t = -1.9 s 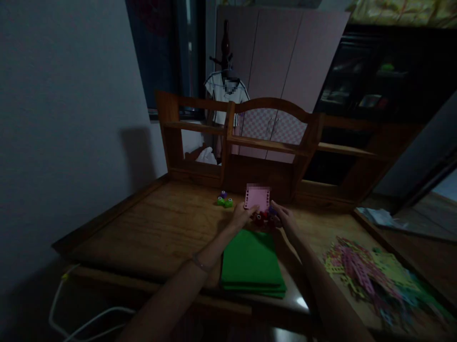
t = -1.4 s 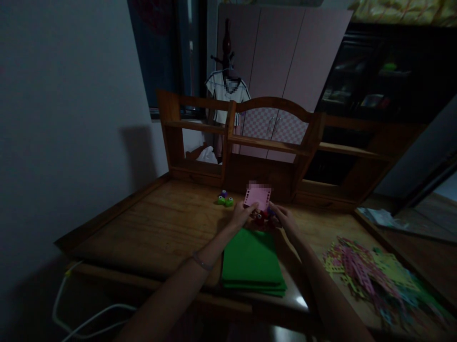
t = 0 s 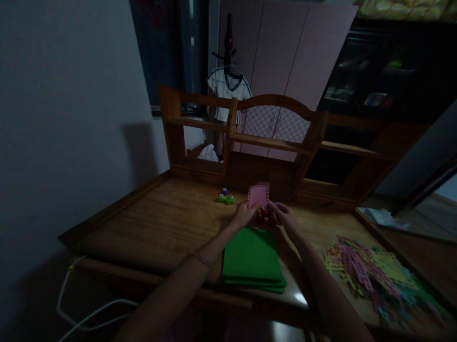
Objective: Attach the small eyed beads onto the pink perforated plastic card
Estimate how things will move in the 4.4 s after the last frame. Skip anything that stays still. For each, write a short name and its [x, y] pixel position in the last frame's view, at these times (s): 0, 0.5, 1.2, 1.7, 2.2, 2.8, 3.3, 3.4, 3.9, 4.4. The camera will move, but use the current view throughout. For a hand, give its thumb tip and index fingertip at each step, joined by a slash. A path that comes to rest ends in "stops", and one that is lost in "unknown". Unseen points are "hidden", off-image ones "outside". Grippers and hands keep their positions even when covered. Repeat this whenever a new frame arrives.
purple eyed bead: [271, 207] [269, 207] [269, 207] [273, 209] [286, 204] [286, 203] [281, 203] [281, 203] [284, 202] [279, 202]
left hand: [262, 204]/[260, 207] [263, 204]/[261, 208] [263, 205]/[260, 207] [264, 207]/[263, 208] [262, 205]/[261, 207] [252, 195]/[259, 206] [256, 198]/[260, 213] [256, 198]/[257, 209] [265, 208]/[264, 204] [260, 202]/[260, 202]
right hand: [272, 206]/[270, 211] [266, 209]/[265, 209] [266, 210]/[264, 209] [268, 209]/[267, 211] [292, 198]/[282, 207] [294, 198]/[282, 202] [289, 197]/[279, 203] [290, 197]/[281, 202] [292, 197]/[283, 201] [285, 199]/[276, 207]

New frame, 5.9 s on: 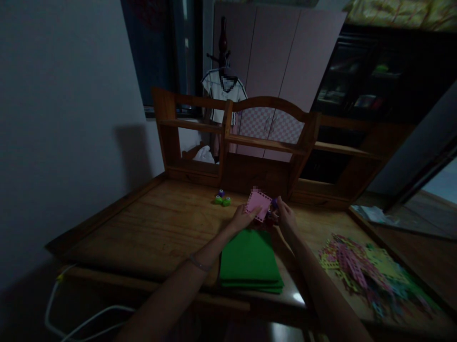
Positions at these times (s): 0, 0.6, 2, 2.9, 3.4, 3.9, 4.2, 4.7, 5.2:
right hand: [280, 201]/[274, 209] [279, 201]/[273, 210] [269, 207]/[267, 211] [268, 207]/[266, 209] [269, 207]/[268, 210] [282, 201]/[275, 210] [283, 200]/[272, 207] [274, 204]/[269, 210] [266, 207]/[265, 208]

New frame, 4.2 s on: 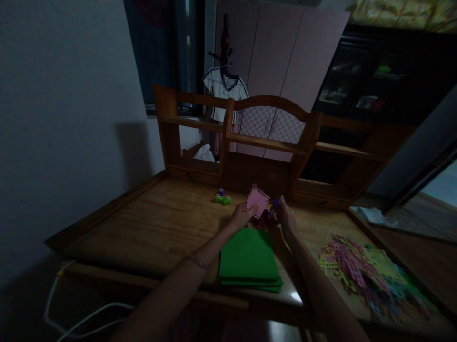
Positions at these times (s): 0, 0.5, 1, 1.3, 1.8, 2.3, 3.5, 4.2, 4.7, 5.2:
pink perforated card: [257, 202] [258, 202] [259, 203] [259, 204] [259, 204] [260, 205] [250, 197] [244, 194] [249, 196] [254, 199]
red eyed bead: hidden hidden hidden hidden hidden hidden [269, 220] [272, 211] [274, 203] [273, 206]
left hand: [259, 205]/[259, 207] [260, 206]/[261, 208] [261, 207]/[260, 210] [261, 207]/[260, 209] [262, 208]/[261, 209] [261, 211]/[263, 211] [253, 200]/[253, 206] [246, 196]/[247, 204] unknown
right hand: [283, 200]/[272, 206] [274, 203]/[269, 209] [266, 206]/[265, 208] [267, 207]/[266, 208] [267, 207]/[266, 209] [269, 207]/[266, 208] [276, 206]/[278, 207] [258, 217]/[259, 213] [270, 205]/[274, 199] [273, 203]/[271, 201]

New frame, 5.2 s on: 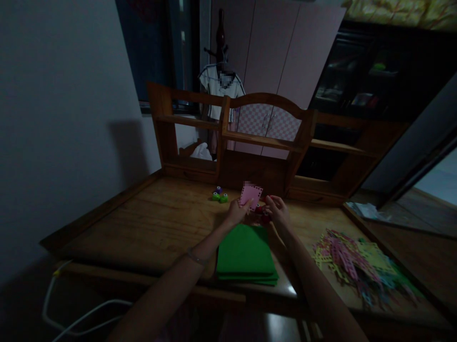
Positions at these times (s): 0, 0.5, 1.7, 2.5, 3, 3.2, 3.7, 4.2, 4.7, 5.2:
right hand: [269, 200]/[268, 198] [269, 199]/[265, 203] [264, 202]/[263, 204] [261, 205]/[260, 207] [262, 204]/[261, 208] [261, 203]/[261, 208] [263, 202]/[262, 208] [264, 201]/[262, 205] [267, 201]/[263, 205] [268, 200]/[265, 205]

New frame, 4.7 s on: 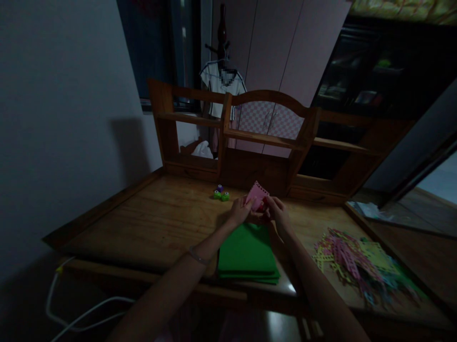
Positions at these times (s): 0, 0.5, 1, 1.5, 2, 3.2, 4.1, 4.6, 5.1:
pink perforated card: [257, 197] [256, 196] [245, 190] [256, 202] [258, 218] [257, 222] stops
red eyed bead: [266, 202] [267, 203] [280, 201] [277, 204] [275, 205] [267, 205] [265, 207] [290, 200] [287, 205]
left hand: [256, 199]/[258, 202] [255, 198]/[256, 200] [248, 193]/[247, 201] [257, 200]/[257, 205] [261, 202]/[263, 197] [263, 206]/[265, 204] [261, 200]/[260, 198] [250, 203]/[245, 197] [258, 214]/[254, 210]
right hand: [269, 200]/[265, 204] [270, 199]/[267, 204] [287, 195]/[276, 201] [281, 195]/[275, 211] [277, 197]/[274, 214] [268, 199]/[266, 214] [269, 197]/[267, 216] [289, 195]/[288, 200] [280, 202]/[283, 203]

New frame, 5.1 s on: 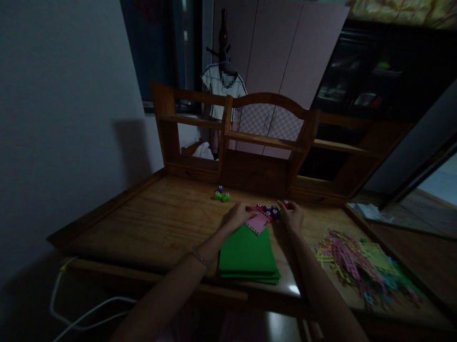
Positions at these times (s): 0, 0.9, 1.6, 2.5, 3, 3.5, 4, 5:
pink perforated card: [257, 222] [255, 203] [257, 205] [256, 208] [255, 207] [254, 206] [253, 200] [258, 204]
purple eyed bead: [276, 215] [276, 215] [276, 208] [275, 203] [276, 201] [279, 198] [282, 196] hidden
left hand: [258, 214]/[255, 211] [258, 207]/[254, 203] [257, 204]/[255, 203] [252, 197]/[252, 205] unknown
right hand: [280, 203]/[284, 204] [281, 204]/[284, 204] [271, 207]/[271, 203] [277, 204]/[277, 195] [273, 204]/[275, 195] unknown

